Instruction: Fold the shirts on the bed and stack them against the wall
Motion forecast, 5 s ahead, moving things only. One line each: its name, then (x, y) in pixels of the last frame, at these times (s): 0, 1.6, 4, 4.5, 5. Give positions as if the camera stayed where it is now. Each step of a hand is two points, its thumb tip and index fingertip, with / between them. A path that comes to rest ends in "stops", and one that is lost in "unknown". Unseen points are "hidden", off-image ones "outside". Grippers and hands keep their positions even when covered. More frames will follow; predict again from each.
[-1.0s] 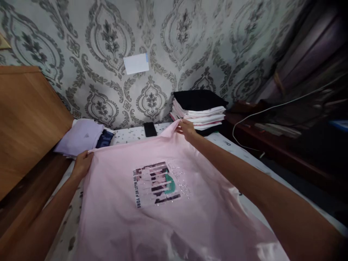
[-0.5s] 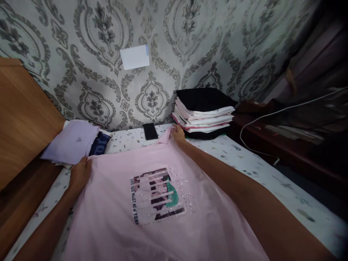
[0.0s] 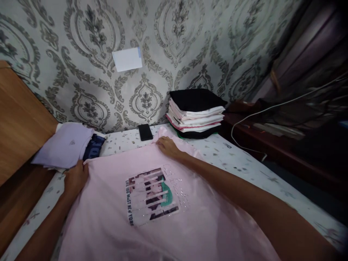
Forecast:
pink T-shirt with graphic print: (155, 203) (151, 204) (157, 228) (164, 236) (172, 230)

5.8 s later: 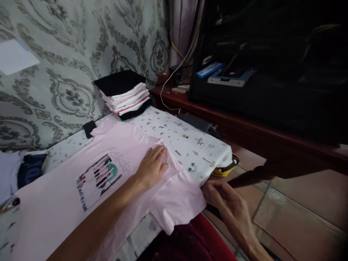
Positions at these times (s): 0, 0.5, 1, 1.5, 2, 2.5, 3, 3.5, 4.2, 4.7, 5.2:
pink T-shirt with graphic print: (104, 188) (104, 188) (109, 185) (110, 184) (112, 179) stops
left hand: (168, 162)/(168, 151) (143, 161)/(143, 148) (112, 145)/(111, 138) (85, 158)/(86, 151) (69, 170)/(71, 163) (52, 178)/(55, 171) (56, 173)/(61, 165) (86, 143)/(90, 144) (87, 149)/(91, 146) (41, 183)/(48, 176) (8, 196)/(15, 194)
right hand: (207, 184)/(205, 187) (152, 160)/(148, 150) (147, 157)/(145, 148) (96, 151)/(94, 148) (94, 146)/(93, 143) (93, 147)/(94, 143) (97, 140)/(95, 136) (99, 139)/(96, 140) (97, 141)/(94, 141) (96, 142)/(94, 141) (95, 143)/(94, 141)

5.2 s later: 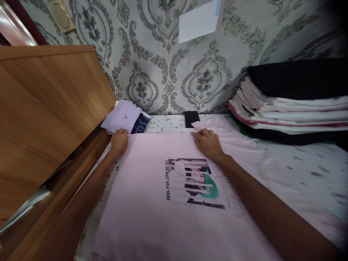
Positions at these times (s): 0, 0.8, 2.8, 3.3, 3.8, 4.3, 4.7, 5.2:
pink T-shirt with graphic print: (190, 188) (192, 198) (192, 210) (192, 195) (193, 192) (190, 193) (195, 198) (195, 209)
left hand: (127, 135)/(128, 135) (150, 171)/(150, 157) unknown
right hand: (195, 137)/(192, 134) (192, 144)/(191, 138) unknown

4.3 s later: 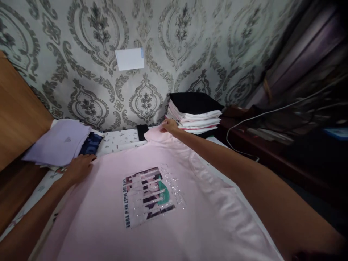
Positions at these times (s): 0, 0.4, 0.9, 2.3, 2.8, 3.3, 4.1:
pink T-shirt with graphic print: (150, 203) (151, 208) (153, 219) (159, 225) (153, 221) (152, 217) (151, 222)
left hand: (90, 163)/(96, 160) (83, 166)/(85, 169) (70, 189)/(80, 184) (168, 186)/(169, 189) (155, 186)/(154, 171) (102, 187)/(94, 175) (91, 189)/(86, 178)
right hand: (160, 125)/(160, 125) (181, 129)/(183, 129) (208, 179)/(204, 177) (211, 167)/(203, 170) (186, 159)/(185, 151) (179, 161)/(178, 154) (184, 176)/(177, 165)

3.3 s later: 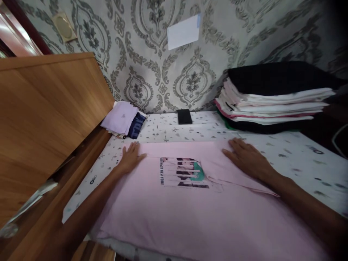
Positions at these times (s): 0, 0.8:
left hand: (145, 154)/(140, 145) (138, 153)/(134, 145)
right hand: (225, 150)/(225, 144) (229, 165)/(222, 153)

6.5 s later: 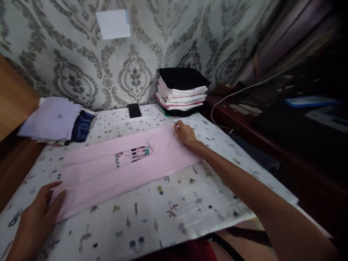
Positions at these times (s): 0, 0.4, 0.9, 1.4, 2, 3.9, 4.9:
pink T-shirt with graphic print: (133, 159) (133, 159) (132, 158) (134, 159) (134, 158) (133, 157) (152, 155)
right hand: (176, 126)/(174, 127) (204, 136)/(201, 144) (208, 153)/(207, 156) (176, 130)/(176, 132) (162, 137)/(161, 132) (62, 205)/(56, 202) (147, 169)/(144, 172)

